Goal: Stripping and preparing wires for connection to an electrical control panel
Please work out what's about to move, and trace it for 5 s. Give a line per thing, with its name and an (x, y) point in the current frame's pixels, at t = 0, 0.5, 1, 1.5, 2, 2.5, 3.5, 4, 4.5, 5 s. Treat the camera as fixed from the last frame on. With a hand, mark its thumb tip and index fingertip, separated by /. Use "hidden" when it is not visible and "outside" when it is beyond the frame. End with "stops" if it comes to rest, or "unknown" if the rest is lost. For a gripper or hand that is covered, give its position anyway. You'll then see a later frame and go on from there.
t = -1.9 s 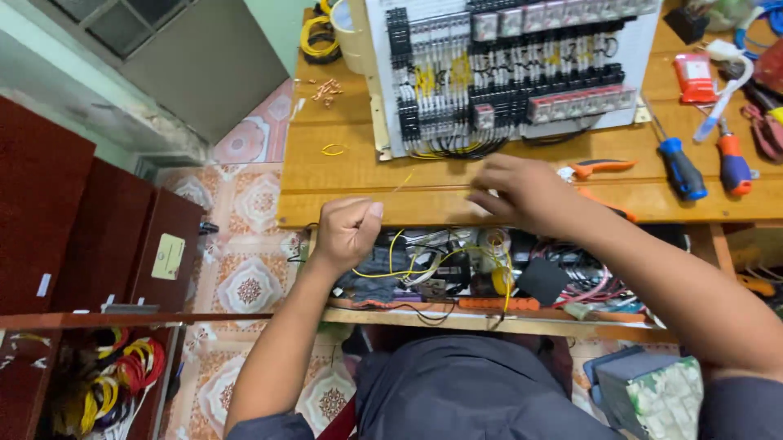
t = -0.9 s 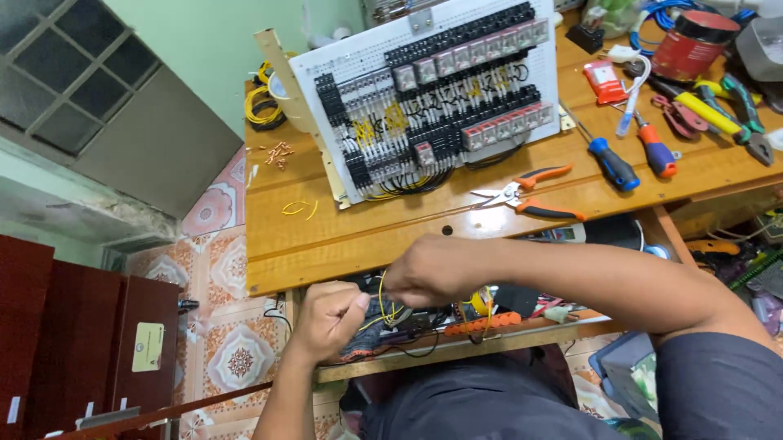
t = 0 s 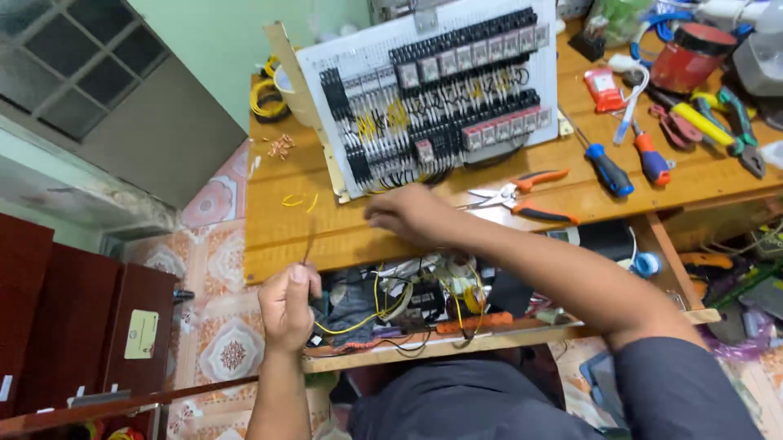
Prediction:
long yellow wire with stripped copper end: (349, 329) (338, 338) (402, 286) (431, 269) stops
left hand: (297, 267)/(318, 296) (304, 248)/(331, 250) (427, 205)/(453, 204) (459, 190)/(467, 168) (453, 207)/(445, 159) (446, 204)/(437, 157) (436, 191)/(443, 195) (457, 214)/(461, 207) (451, 206)/(451, 187) (448, 194)/(440, 173)
right hand: (369, 224)/(370, 217) (335, 233)/(303, 210) (474, 178)/(468, 189) (554, 130)/(544, 142) (519, 151)/(529, 126) (459, 208)/(465, 200) (472, 180)/(461, 171) (466, 185)/(468, 182) (461, 185)/(461, 181) (454, 201)/(449, 198)

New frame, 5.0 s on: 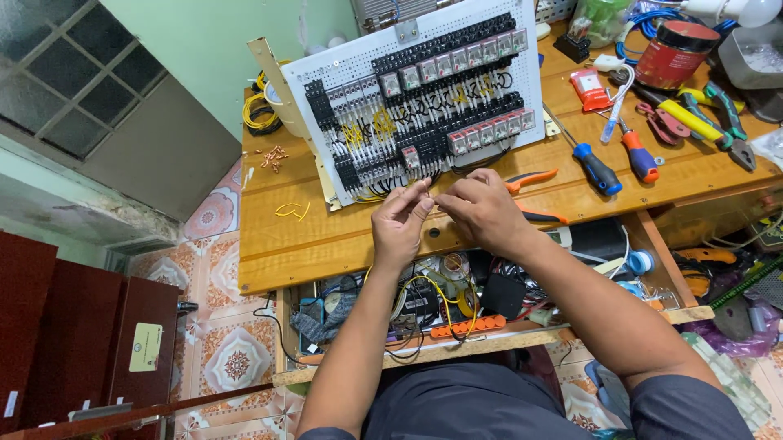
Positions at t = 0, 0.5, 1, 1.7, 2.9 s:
left hand: (435, 199)/(427, 178) (441, 203)/(434, 181) (438, 208)/(440, 191) (443, 213)/(443, 201) (443, 212)/(438, 194)

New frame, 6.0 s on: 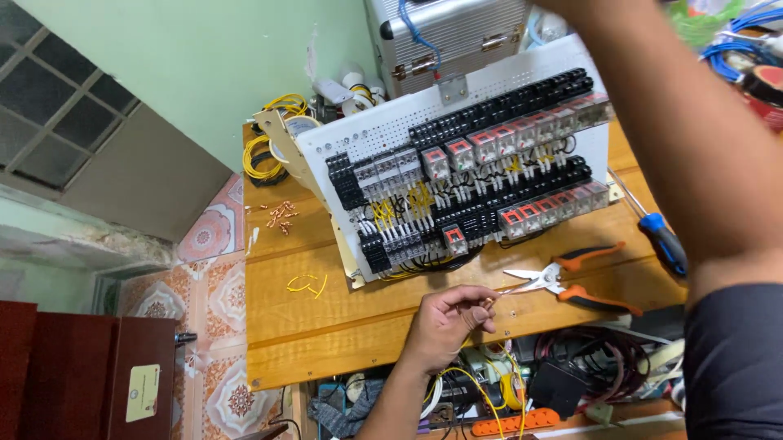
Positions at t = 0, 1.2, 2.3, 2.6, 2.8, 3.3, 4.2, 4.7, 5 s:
long yellow wire with stripped copper end: (462, 372) (468, 382) (476, 386) (477, 386) (477, 385) (473, 385) (479, 388) stops
left hand: (488, 310)/(496, 296) (498, 318)/(490, 297) (500, 345)/(495, 313) (497, 336)/(495, 311) (496, 333)/(494, 306) (504, 335)/(498, 301) (510, 327)/(516, 308) (507, 315)/(509, 308) (512, 320)/(514, 318)
right hand: (495, 50)/(495, 29) (512, 326)/(511, 320) (520, 355)/(506, 346) (519, 349)/(507, 344) (515, 345)/(507, 340) (516, 335)/(511, 330) (516, 320)/(510, 321) (515, 311)/(507, 308) (514, 313)/(511, 317)

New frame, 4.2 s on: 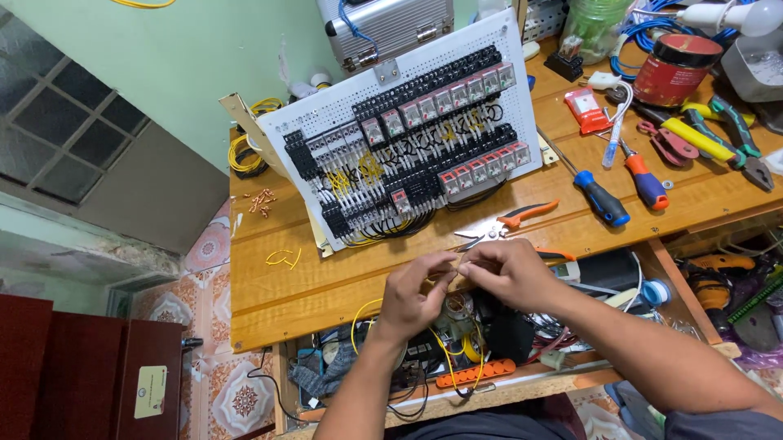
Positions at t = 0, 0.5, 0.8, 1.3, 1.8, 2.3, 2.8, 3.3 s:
left hand: (455, 274)/(458, 255) (454, 265)/(454, 259) (454, 266)/(457, 265) (454, 270)/(454, 272) (434, 251)/(435, 251) (457, 272)/(459, 270) (433, 257)/(434, 255) (457, 272)/(459, 269)
right hand: (463, 269)/(458, 272) (461, 262)/(456, 261) (460, 263)/(458, 267) (463, 256)/(459, 258) (454, 273)/(451, 264) (468, 254)/(462, 250) (455, 275)/(453, 272) (464, 258)/(459, 255)

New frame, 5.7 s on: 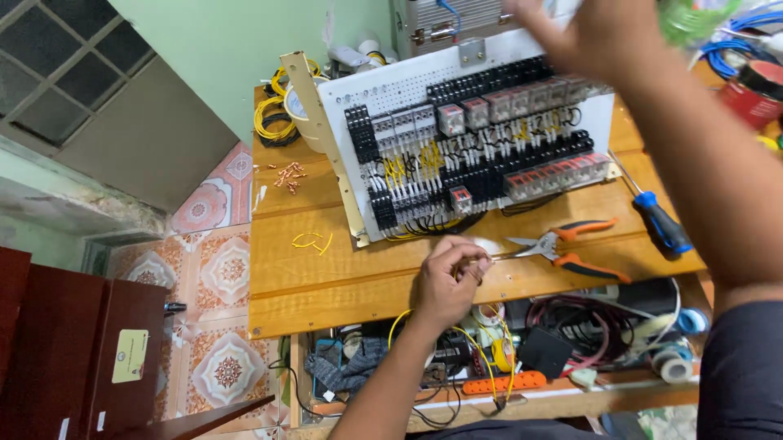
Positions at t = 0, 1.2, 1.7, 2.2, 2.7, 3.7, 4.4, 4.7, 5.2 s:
long yellow wire with stripped copper end: (460, 330) (469, 339) (464, 333) (464, 336) (466, 338) stops
left hand: (484, 260)/(486, 258) (499, 272)/(501, 272) (492, 271)/(490, 263) (488, 276)/(482, 270) (485, 271)/(482, 275) (491, 285)/(487, 286) (483, 265)/(482, 265) (487, 261)/(485, 262) (489, 263)/(489, 265)

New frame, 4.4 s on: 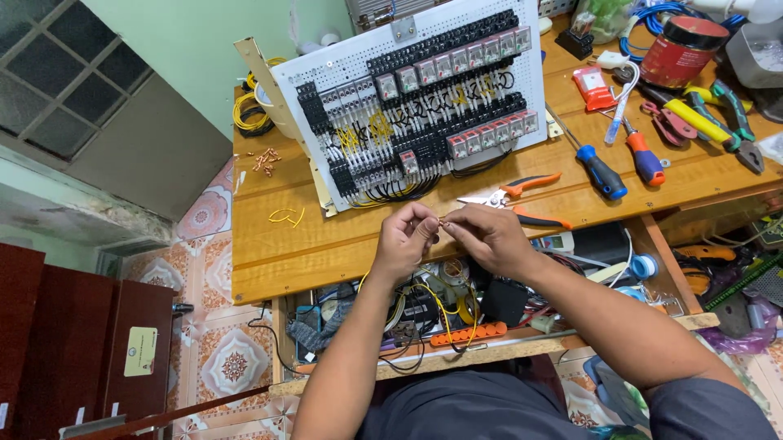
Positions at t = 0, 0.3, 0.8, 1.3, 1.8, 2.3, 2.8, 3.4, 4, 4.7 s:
right hand: (449, 226)/(442, 224) (445, 226)/(440, 223) (455, 221)/(450, 215) (453, 213)/(447, 210) (454, 224)/(453, 221) (450, 216)/(450, 229) (451, 213)/(448, 223) (450, 230)/(448, 207) (454, 220)/(457, 226) (452, 226)/(448, 213)

